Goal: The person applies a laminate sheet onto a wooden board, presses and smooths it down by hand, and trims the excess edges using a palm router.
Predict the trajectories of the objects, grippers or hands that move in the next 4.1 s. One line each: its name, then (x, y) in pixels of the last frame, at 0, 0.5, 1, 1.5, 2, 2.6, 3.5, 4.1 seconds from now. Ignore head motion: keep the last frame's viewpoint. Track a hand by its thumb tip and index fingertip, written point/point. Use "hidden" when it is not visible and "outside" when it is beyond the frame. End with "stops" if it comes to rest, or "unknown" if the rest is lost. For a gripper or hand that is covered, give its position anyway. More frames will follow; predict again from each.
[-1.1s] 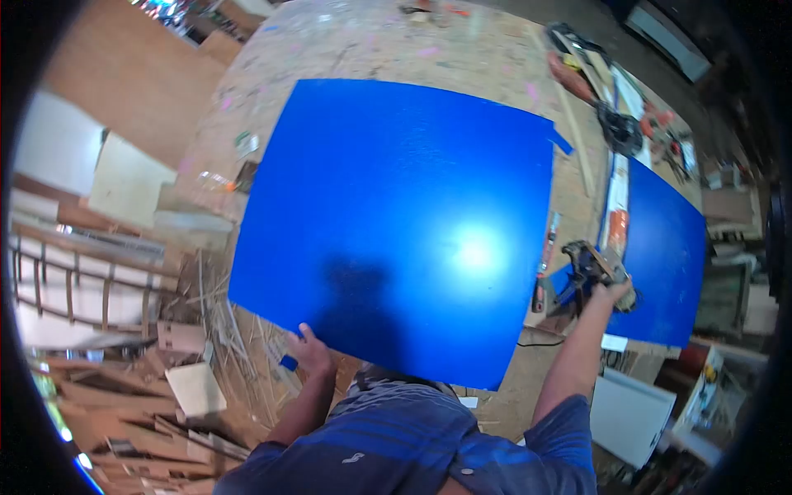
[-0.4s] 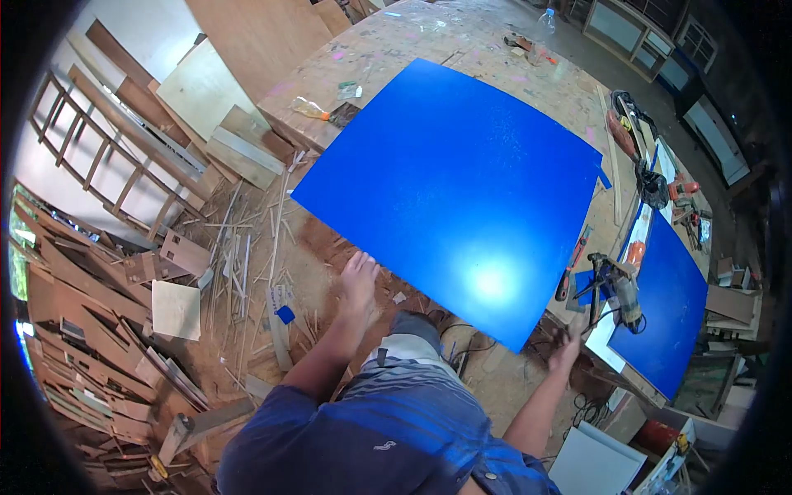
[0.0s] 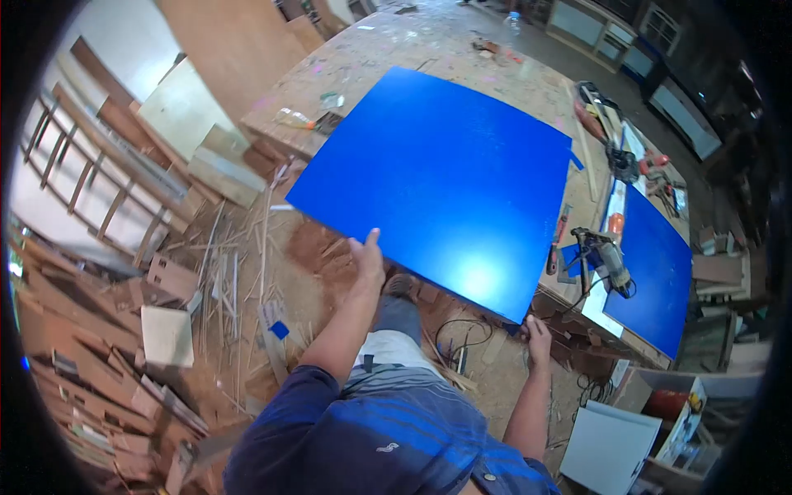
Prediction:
large blue laminated board: (443, 186) (445, 180) (439, 178) (426, 177) (414, 181) (410, 180) (403, 186) (409, 177)
left hand: (375, 230)/(366, 227) (282, 187)/(297, 190) (291, 191)/(314, 186) (275, 169)/(290, 163) (304, 192)/(327, 195) (349, 243)/(369, 244) (339, 252)/(342, 261) (314, 226)/(326, 228)
right hand: (529, 317)/(525, 317) (531, 289)/(525, 294) (532, 279)/(521, 283) (492, 287)/(482, 291) (435, 297)/(430, 297) (454, 298)/(474, 308) (480, 104)/(480, 115) (478, 98)/(478, 108)

